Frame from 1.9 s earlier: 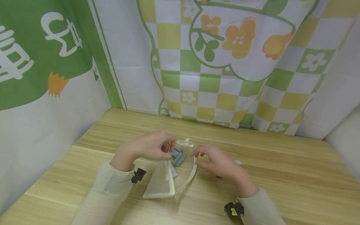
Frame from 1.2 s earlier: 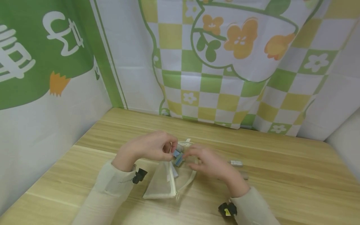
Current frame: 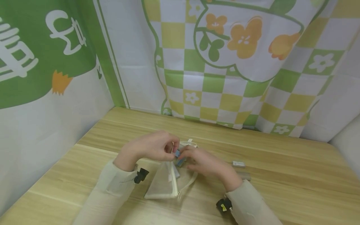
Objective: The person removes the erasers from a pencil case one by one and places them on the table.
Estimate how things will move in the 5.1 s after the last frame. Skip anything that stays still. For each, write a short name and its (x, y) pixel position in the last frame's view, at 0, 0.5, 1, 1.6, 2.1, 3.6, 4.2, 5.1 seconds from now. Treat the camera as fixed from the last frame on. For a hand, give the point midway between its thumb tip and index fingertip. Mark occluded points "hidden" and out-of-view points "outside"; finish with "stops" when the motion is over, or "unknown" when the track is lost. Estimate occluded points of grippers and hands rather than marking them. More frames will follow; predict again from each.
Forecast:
blue and green eraser: (181, 161) (181, 162) (182, 165) (182, 168) (182, 169) (183, 166) (183, 166) (185, 168)
right hand: (177, 162) (178, 161) (180, 164) (176, 168) stops

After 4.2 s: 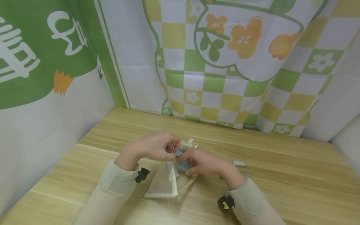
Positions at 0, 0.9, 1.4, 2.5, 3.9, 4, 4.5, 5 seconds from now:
blue and green eraser: (184, 166) (186, 167) (187, 168) (198, 171) (208, 172) (209, 172) (213, 172) (217, 172)
right hand: (177, 166) (178, 168) (180, 167) (191, 170) (200, 172) (200, 172) (204, 172) (209, 172)

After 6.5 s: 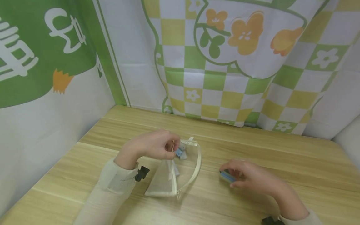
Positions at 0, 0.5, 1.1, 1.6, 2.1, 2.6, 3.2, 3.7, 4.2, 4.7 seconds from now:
blue and green eraser: (227, 178) (230, 181) (230, 183) (229, 185) (229, 185) (229, 187) stops
right hand: (219, 176) (222, 179) (221, 183) (221, 184) (221, 186) (220, 187) (220, 188) (220, 187) (218, 185) (212, 175)

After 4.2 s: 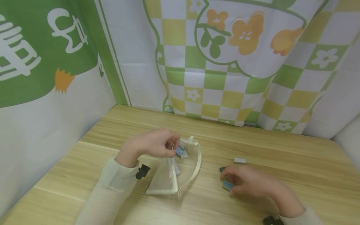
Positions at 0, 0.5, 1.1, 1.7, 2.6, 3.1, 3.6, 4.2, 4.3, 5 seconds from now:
right hand: (219, 183) (212, 173) (201, 166) (188, 161) (175, 162) (172, 165) (172, 165) (170, 165) stops

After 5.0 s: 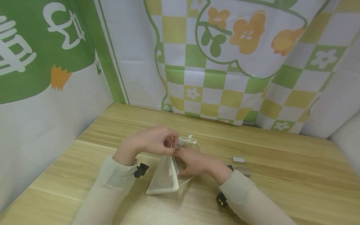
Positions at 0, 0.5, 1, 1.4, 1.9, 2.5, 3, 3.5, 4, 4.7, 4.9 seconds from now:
long white eraser: (175, 166) (175, 166) (176, 167) (177, 167) (178, 168) (181, 167) (185, 166) (188, 166) (191, 165) (197, 161) (199, 160)
right hand: (168, 163) (170, 165) (171, 164) (173, 165) (173, 167) (176, 166) (179, 165) (182, 164) (186, 164) (192, 160) (194, 159)

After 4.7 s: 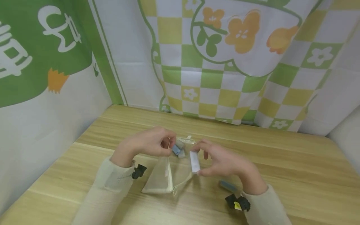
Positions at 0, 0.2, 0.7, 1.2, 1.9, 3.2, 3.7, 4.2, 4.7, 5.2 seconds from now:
long white eraser: (195, 161) (197, 160) (201, 157) (205, 154) (214, 148) (227, 155) (231, 159) (235, 165) (242, 170) (244, 176)
right hand: (189, 160) (191, 159) (195, 156) (200, 153) (208, 149) (221, 155) (224, 158) (228, 164) (234, 169) (237, 175)

